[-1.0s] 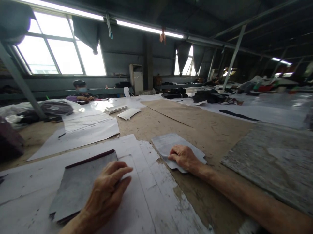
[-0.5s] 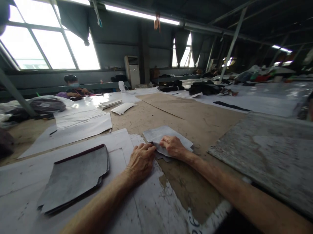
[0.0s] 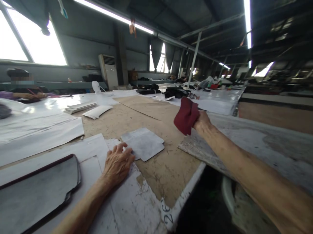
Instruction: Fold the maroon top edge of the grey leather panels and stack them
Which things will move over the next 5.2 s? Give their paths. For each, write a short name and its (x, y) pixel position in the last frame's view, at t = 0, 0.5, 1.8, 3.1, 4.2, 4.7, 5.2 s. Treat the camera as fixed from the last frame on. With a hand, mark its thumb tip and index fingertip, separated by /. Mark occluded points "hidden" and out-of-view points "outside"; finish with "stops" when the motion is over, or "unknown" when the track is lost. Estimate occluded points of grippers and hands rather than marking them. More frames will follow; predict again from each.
grey leather panel with maroon edge: (133, 165) (105, 230) outside outside outside outside outside
left hand: (133, 155)/(134, 153) (90, 190)/(91, 205) outside outside outside outside outside

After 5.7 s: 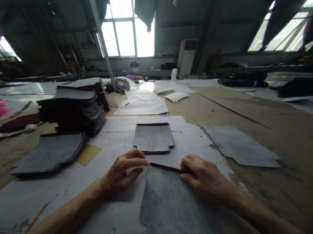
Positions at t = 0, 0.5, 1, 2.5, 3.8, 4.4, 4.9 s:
grey leather panel with maroon edge: (171, 200) (171, 193) (162, 166) (153, 138) stops
grey leather panel with maroon edge: (240, 146) (240, 146) (240, 146) (235, 143) hidden (172, 204) (177, 204)
left hand: (142, 170)/(151, 166) (150, 164)/(149, 170) (144, 138)/(140, 144) (161, 135)/(164, 120) (212, 136)/(211, 141) (163, 169)/(171, 167) (162, 164)/(172, 167)
right hand: (187, 174)/(185, 174) (189, 170)/(187, 175) (184, 141)/(187, 146) (224, 145)/(229, 149) unknown

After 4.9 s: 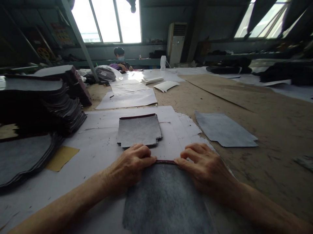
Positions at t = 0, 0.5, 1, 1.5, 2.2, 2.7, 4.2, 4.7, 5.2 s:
grey leather panel with maroon edge: (165, 198) (164, 196) (167, 187) (168, 189) (150, 193) (145, 188) (140, 188) (138, 199) (140, 202)
left hand: (147, 159)/(159, 161) (152, 167)/(159, 161) (151, 167)/(161, 161) (151, 168)/(160, 161) (132, 161)/(145, 162) (136, 166)/(144, 164) (126, 191)/(139, 179) (128, 182)/(137, 166) (124, 189)/(124, 195)
right hand: (184, 160)/(176, 164) (185, 167)/(174, 164) (195, 166)/(184, 164) (200, 153)/(188, 151) (168, 166)/(154, 162) (153, 166)/(147, 168) (154, 159)/(139, 156) (153, 174)/(150, 178) (158, 179)/(163, 189)

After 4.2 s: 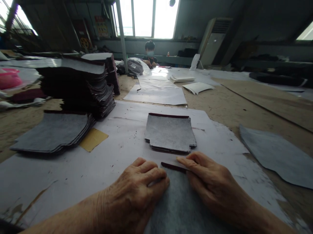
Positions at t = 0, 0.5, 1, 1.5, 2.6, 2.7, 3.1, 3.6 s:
grey leather panel with maroon edge: (179, 205) (178, 219) (184, 227) (210, 207) (175, 135) (176, 136) (172, 132) (172, 132)
grey leather panel with maroon edge: (281, 158) (281, 158) (281, 158) (281, 158) (281, 158) (281, 158) (276, 154) (277, 151)
left hand: (157, 200)/(172, 190) (163, 191)/(175, 176) (161, 199)/(156, 205) (158, 168)/(143, 176) (174, 133)/(176, 119) (174, 134)/(177, 122) (176, 133)/(184, 119) (219, 179)/(240, 167)
right hand: (191, 172)/(173, 162) (189, 190)/(186, 194) (201, 201)/(208, 218) (238, 188)/(245, 202) (185, 116)/(186, 113) (195, 118)/(197, 115) (270, 171)/(269, 163) (272, 165)/(274, 160)

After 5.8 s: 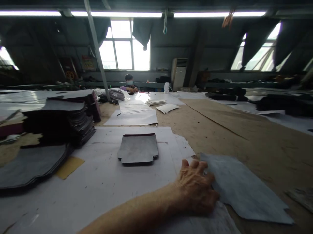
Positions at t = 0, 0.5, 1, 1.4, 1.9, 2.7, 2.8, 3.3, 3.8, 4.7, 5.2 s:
grey leather panel with maroon edge: (224, 198) (190, 210) (149, 213) (152, 216) (149, 211) (148, 209) (148, 208) (146, 210) (138, 210) (130, 201) (128, 195)
left hand: (220, 197)/(212, 183) (172, 175)/(165, 184) (142, 182)/(146, 177) (142, 180)/(152, 173) (141, 179)/(151, 183) (140, 177)/(149, 181) (140, 177)/(150, 181) (141, 177)/(149, 182) (138, 175)/(147, 176) (130, 177)/(134, 182) (119, 182)/(123, 188)

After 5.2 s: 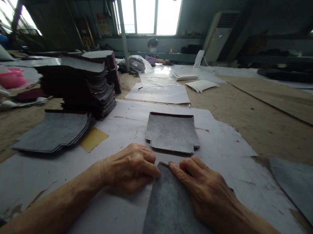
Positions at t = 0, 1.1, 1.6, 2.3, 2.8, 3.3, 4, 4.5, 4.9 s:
grey leather panel with maroon edge: (174, 205) (175, 213) (173, 216) (174, 215) (184, 216) (174, 217) (162, 196) (165, 196) (170, 205)
left hand: (153, 175)/(158, 182) (153, 179)/(157, 181) (154, 172)/(161, 174) (153, 175)/(157, 177) (153, 175)/(156, 176) (169, 171)/(162, 172) (172, 168)/(168, 173) (166, 162)/(161, 167) (165, 161)/(158, 165)
right hand: (189, 178)/(170, 167) (190, 173)/(178, 167) (190, 187)/(172, 180) (183, 179)/(162, 166) (190, 175)/(170, 161) (184, 172)/(173, 166) (183, 173)/(180, 184) unknown

